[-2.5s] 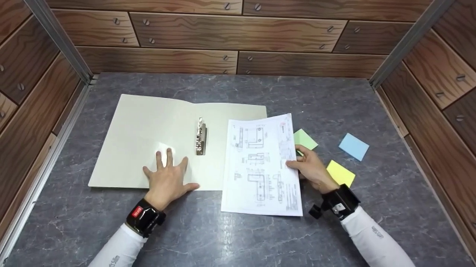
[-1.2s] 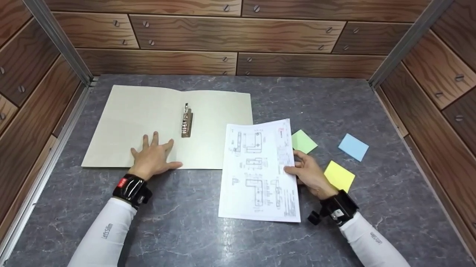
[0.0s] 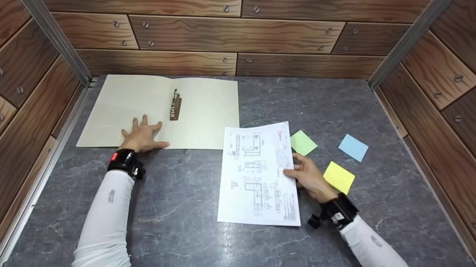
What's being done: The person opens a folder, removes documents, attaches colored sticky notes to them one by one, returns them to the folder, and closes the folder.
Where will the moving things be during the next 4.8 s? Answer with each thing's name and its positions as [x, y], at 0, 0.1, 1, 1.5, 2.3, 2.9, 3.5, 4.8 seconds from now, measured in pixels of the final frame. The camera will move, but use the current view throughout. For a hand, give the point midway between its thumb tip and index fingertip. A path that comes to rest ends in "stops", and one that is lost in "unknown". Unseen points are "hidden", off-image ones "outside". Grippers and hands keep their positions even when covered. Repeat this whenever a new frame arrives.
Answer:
white technical drawing sheets: [258, 174] [257, 174] [256, 176] [254, 180] [252, 188] [252, 191] stops
right hand: [287, 166] [287, 166] [286, 168] [285, 170] [282, 177] [291, 175] [290, 180] [304, 139]

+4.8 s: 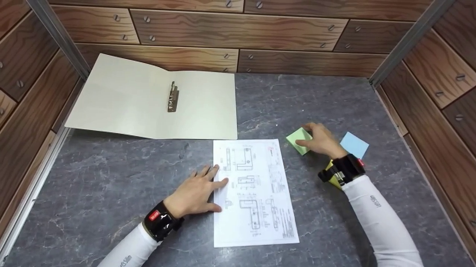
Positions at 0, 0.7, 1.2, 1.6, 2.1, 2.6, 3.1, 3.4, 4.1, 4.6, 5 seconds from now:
green sticky note pad: [301, 141] [300, 139] [300, 140] [298, 139] [285, 141] [267, 153] [251, 163] [246, 166] stops
left hand: [233, 196] [233, 196] [232, 192] [230, 179] [231, 159] [235, 157] [241, 159] [243, 162] stops
right hand: [305, 137] [307, 143] [310, 137] [311, 132] [298, 133] [277, 145] [259, 153] [253, 155] [257, 154] [254, 172] [245, 182]

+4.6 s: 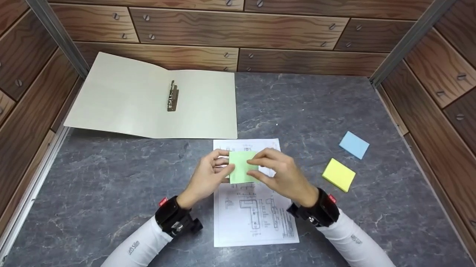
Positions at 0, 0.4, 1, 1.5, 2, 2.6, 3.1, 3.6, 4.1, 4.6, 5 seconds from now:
green sticky note pad: [243, 167] [243, 168] [243, 167] [243, 168] [243, 170] [243, 173] [243, 176] [242, 177] [242, 177] [242, 174] [240, 172]
single green sticky note: hidden hidden [242, 164] [243, 162] [243, 162] [244, 161] [249, 165] [251, 164] [255, 161] [258, 157] [262, 151]
right hand: [255, 171] [245, 182] [246, 179] [250, 177] [255, 171] [258, 167] [262, 164] [265, 161] [268, 158] [273, 153] [278, 149]

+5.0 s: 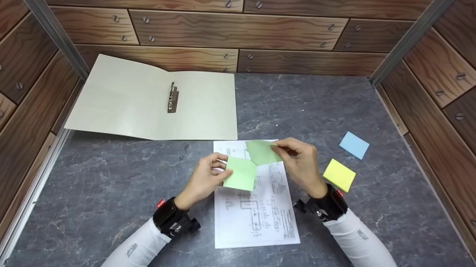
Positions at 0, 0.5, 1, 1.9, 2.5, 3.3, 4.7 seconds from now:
green sticky note pad: [240, 174] [234, 171] [206, 171] [152, 164] [137, 169] stops
single green sticky note: [263, 152] [268, 146] [268, 149] [273, 154] [269, 156] [268, 157] [249, 159]
left hand: [239, 169] [232, 167] [205, 168] [152, 161] [137, 167] [139, 169] [228, 206]
right hand: [278, 150] [283, 147] [281, 151] [285, 156] [281, 159] [280, 159] [259, 161]

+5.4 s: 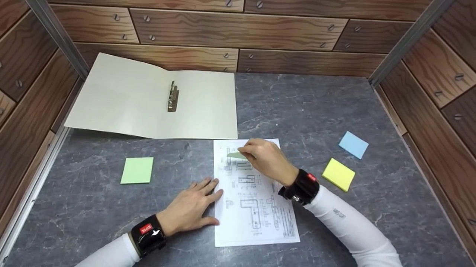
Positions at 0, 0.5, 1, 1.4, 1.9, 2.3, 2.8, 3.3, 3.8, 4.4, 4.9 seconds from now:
single green sticky note: [238, 155] [230, 155] [229, 154] [228, 155] [228, 157] [227, 153] [227, 155] [227, 155] [227, 157] stops
right hand: [246, 155] [240, 156] [237, 156] [236, 156] [236, 159] [238, 154] [236, 156] [236, 158] [237, 159] [237, 159] [236, 165]

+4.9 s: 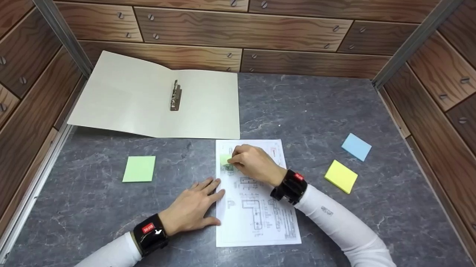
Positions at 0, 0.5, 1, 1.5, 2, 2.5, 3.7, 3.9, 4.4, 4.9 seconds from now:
right hand: [238, 165] [237, 171] [236, 176] [236, 178] [236, 179] [236, 178] [243, 171] [245, 170] [251, 171] [252, 170]

